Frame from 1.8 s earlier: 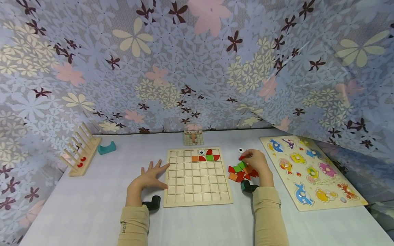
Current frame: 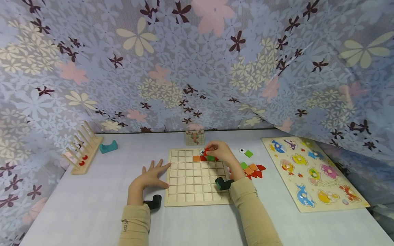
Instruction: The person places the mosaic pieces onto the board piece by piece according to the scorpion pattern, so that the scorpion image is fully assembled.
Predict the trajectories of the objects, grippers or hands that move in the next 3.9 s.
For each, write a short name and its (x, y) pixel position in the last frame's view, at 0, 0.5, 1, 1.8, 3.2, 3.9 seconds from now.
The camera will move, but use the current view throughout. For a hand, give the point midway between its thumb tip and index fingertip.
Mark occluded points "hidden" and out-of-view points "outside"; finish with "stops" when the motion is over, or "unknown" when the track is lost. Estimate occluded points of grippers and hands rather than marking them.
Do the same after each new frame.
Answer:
red quarter-circle tile: (205, 151) (189, 158) stops
right hand: (210, 150) (194, 155) (194, 157) (205, 154) (248, 157) (248, 153)

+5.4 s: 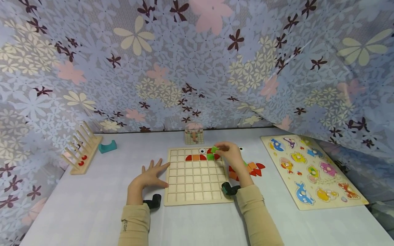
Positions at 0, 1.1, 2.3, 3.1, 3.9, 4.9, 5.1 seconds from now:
green square tile: (214, 150) (181, 157) stops
right hand: (219, 148) (186, 155) (189, 154) (219, 150) (249, 154) (258, 165) (259, 167)

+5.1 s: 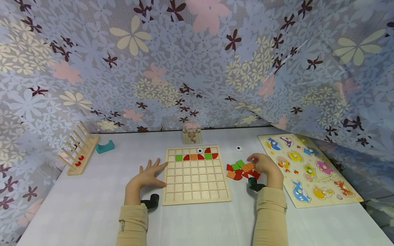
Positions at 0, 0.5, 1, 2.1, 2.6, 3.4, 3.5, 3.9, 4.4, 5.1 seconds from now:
red quarter-circle tile: hidden (255, 164) (245, 156) (205, 150) (180, 148) (178, 152) stops
right hand: (256, 166) (257, 166) (246, 155) (205, 153) (185, 147) (184, 150) (184, 150) (189, 147) (213, 147) (231, 154)

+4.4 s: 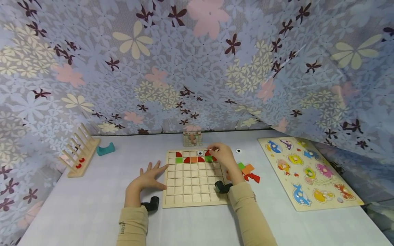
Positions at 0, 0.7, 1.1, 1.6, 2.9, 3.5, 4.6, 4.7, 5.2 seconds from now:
red quarter-circle tile: (230, 170) (230, 170) (230, 170) (229, 169) (215, 153) (179, 157) (172, 160) stops
right hand: (213, 149) (231, 156) (234, 160) (233, 170) (218, 153) (182, 155) (181, 157) (183, 155) (204, 146)

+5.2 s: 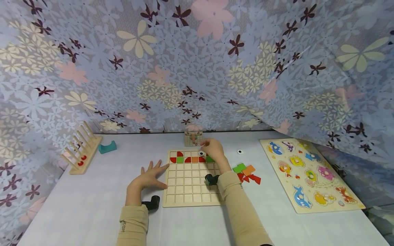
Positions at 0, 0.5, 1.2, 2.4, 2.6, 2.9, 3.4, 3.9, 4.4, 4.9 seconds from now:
white eye tile: (239, 152) (239, 151) (239, 151) (192, 151) (189, 152) stops
right hand: (206, 146) (231, 145) (241, 151) (197, 149) (194, 150) (193, 151) (193, 153) (192, 150) (196, 150) (219, 151)

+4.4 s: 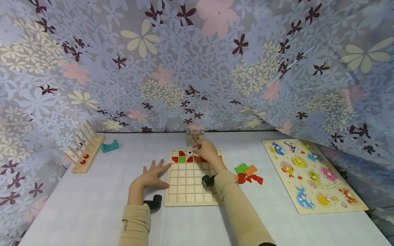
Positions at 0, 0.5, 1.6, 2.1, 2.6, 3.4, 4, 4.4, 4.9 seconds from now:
green square tile: (243, 167) (243, 167) (243, 167) (245, 166) (230, 158) (205, 164) stops
right hand: (199, 149) (222, 151) (250, 163) (247, 165) (235, 156) (210, 161) (210, 164) (219, 160) (238, 163)

